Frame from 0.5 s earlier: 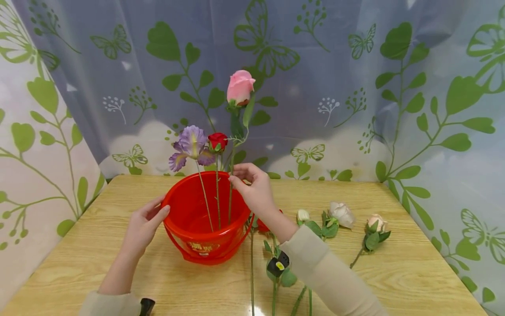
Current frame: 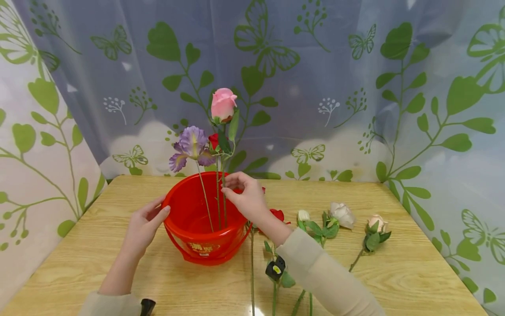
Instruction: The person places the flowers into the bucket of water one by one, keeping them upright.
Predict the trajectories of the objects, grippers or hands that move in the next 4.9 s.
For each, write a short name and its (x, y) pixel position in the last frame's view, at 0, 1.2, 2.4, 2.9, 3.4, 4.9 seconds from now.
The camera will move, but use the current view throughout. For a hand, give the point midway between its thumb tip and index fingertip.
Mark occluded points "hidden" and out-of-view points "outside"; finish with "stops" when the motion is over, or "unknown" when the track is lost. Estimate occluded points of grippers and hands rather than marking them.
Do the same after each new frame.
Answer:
pink rose: (223, 107) (196, 128) (161, 154) stops
right hand: (224, 184) (217, 198) (214, 201) (222, 198) (246, 201) (336, 233)

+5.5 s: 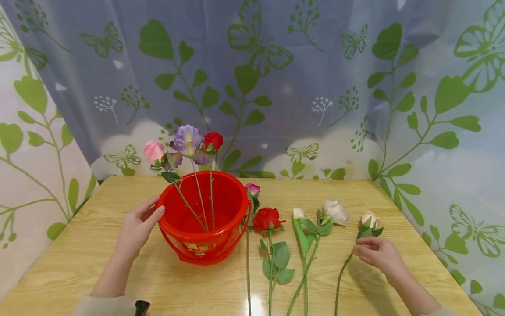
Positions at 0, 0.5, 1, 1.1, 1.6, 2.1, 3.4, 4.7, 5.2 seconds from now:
peach rose: (368, 223) (368, 223) (368, 223) (368, 223) (369, 222) (369, 222) (370, 184) (334, 133) (342, 99)
right hand: (350, 240) (353, 247) (350, 249) (349, 249) (343, 249) (343, 250) (340, 225) (296, 188) (293, 164)

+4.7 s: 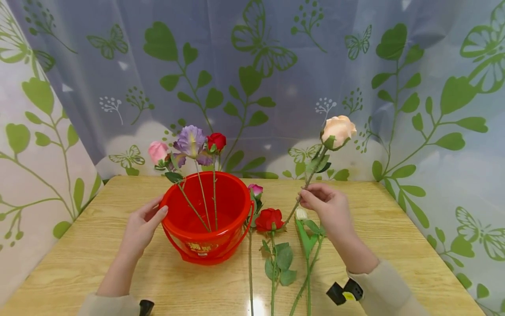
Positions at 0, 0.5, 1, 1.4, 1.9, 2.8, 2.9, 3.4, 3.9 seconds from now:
peach rose: (337, 134) (345, 100) (324, 100) (287, 117) (254, 127) (235, 138) (234, 138) (242, 143) (234, 145)
right hand: (299, 189) (296, 165) (276, 158) (257, 171) (242, 180) (232, 186) (231, 186) (230, 188) (235, 192)

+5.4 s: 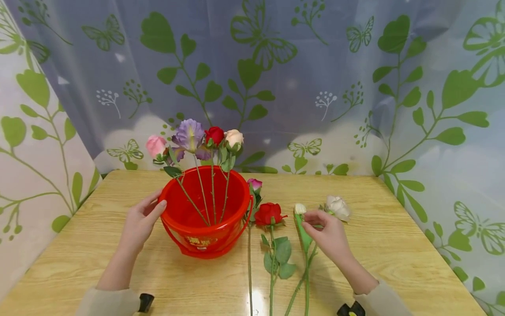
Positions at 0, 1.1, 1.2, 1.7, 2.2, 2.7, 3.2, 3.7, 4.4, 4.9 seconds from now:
white tulip: (304, 235) (304, 235) (304, 235) (305, 235) (304, 235) (304, 235) (304, 230) (303, 224) (303, 204) (304, 182)
right hand: (300, 217) (306, 244) (306, 246) (304, 249) (301, 253) (299, 252) (299, 248) (299, 242) (298, 227) (295, 209)

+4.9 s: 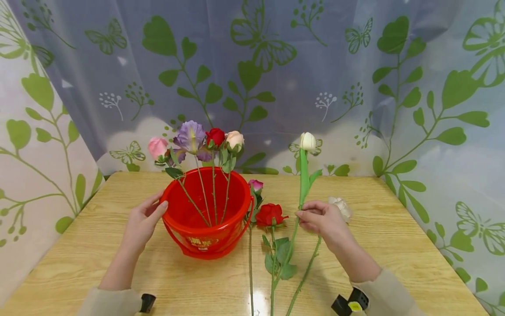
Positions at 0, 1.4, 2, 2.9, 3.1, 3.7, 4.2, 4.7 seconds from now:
white tulip: (305, 183) (296, 131) (270, 140) (238, 162) (234, 163) (228, 165) (225, 168) (222, 164)
right hand: (296, 209) (277, 155) (255, 167) (236, 188) (233, 188) (229, 190) stops

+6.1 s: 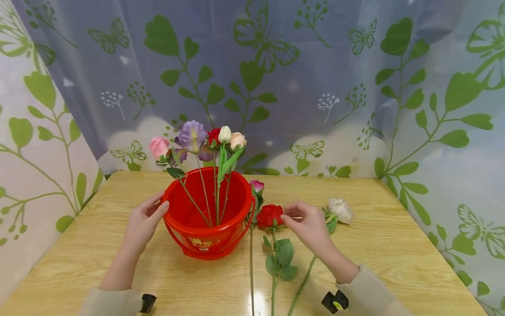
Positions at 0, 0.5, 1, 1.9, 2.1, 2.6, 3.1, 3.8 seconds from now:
right hand: (281, 212) (298, 221) (307, 234) (314, 246) (314, 246) (318, 246) (313, 242) (312, 240)

